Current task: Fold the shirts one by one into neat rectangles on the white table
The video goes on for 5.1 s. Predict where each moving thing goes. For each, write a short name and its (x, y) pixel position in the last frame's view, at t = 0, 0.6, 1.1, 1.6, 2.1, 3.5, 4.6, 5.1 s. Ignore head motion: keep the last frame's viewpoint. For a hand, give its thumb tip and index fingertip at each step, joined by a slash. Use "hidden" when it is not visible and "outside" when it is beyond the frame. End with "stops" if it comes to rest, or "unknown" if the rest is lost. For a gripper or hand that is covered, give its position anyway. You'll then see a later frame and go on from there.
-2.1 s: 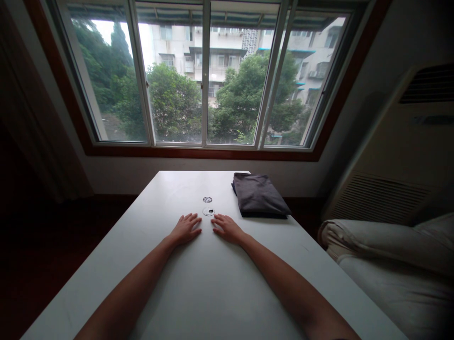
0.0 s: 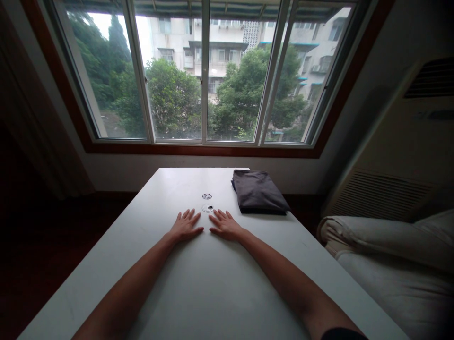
brownish-gray trousers: (258, 190) (260, 188) (262, 188) (230, 227) (227, 225) (224, 256) (188, 261) (155, 255)
left hand: (203, 229)/(201, 215) (191, 214)/(189, 220) (190, 214)/(189, 219) (196, 216)/(194, 206) (196, 218)/(196, 217) (221, 330)/(223, 331) (213, 245)/(213, 227) (167, 216)/(171, 207)
right hand: (210, 231)/(208, 217) (237, 197)/(239, 190) (240, 190)/(236, 188) (213, 228)/(207, 229) (233, 203)/(233, 198) (225, 216)/(226, 214) (214, 203)/(214, 206) (240, 199)/(239, 201)

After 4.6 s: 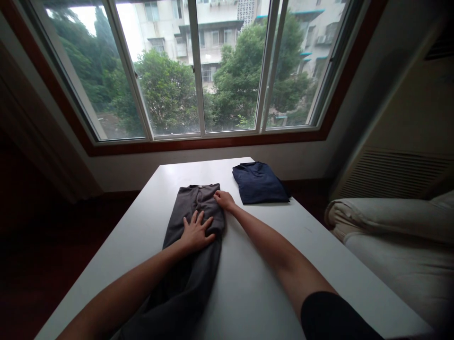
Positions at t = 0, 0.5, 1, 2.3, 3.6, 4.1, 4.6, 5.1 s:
brownish-gray trousers: (190, 255) (159, 251) (153, 242) (130, 203) stops
navy blue trousers: (260, 182) (260, 182) (259, 177) (208, 240) hidden (143, 226) (140, 235) (141, 233)
left hand: (215, 238)/(214, 220) (168, 213)/(172, 204) (169, 210)/(174, 201) (186, 284)/(199, 273) unknown
right hand: (214, 196)/(215, 200) (240, 190)/(239, 192) (241, 189)/(244, 186) (217, 199)/(219, 197) (199, 183)/(198, 186) (246, 188)/(247, 185) (253, 185)/(253, 187) (246, 192)/(248, 188)

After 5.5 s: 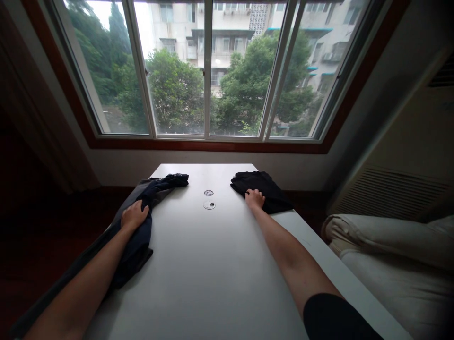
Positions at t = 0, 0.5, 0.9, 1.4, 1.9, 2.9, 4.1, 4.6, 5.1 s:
navy blue trousers: (138, 231) (136, 231) (123, 235) stops
black trousers with white logo: (260, 190) (247, 188) (212, 248) (210, 271) (144, 264) (128, 227) (128, 227) (128, 227) hidden
black trousers: hidden (263, 193) (263, 193) (263, 193) (263, 193) (265, 186) (242, 247) (195, 266) (121, 245)
slate gray drawstring trousers: hidden hidden hidden hidden hidden (241, 187) (230, 188) (253, 228) (253, 228)
left hand: (147, 206)/(142, 201) (159, 203)/(159, 193) (222, 287)/(224, 245) outside/(220, 292) (52, 317)/(108, 262) (161, 222)/(164, 214) (216, 283)/(229, 295) unknown
right hand: (247, 193)/(247, 192) (236, 186)/(234, 188) (223, 197)/(222, 200) (213, 213)/(218, 205) (203, 193)/(205, 193) (254, 190)/(253, 189) (237, 200)/(248, 195) (228, 195)/(233, 196) (211, 175)/(211, 175)

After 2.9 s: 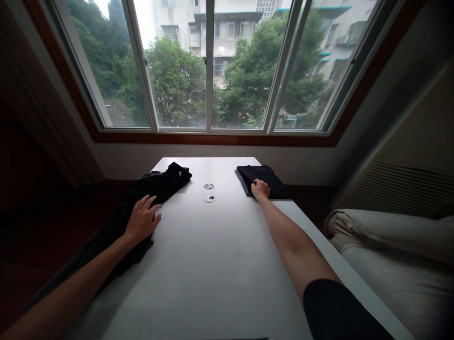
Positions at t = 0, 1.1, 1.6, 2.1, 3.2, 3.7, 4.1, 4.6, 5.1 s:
black trousers: (265, 180) (236, 242) (191, 258) (104, 239) (92, 242) stops
slate gray drawstring trousers: (241, 181) (230, 182) (252, 222) (252, 222) (208, 259) (223, 246) (201, 242) (152, 232) (150, 229)
left hand: (160, 215)/(163, 207) (211, 274)/(223, 286) unknown
right hand: (255, 184)/(253, 184) (237, 194)/(248, 190) (228, 189)/(233, 191) (210, 170)/(211, 169) (228, 243)/(217, 241) (236, 199)/(245, 193) (226, 209)/(222, 206) (190, 158)/(192, 152) (216, 204)/(215, 197)

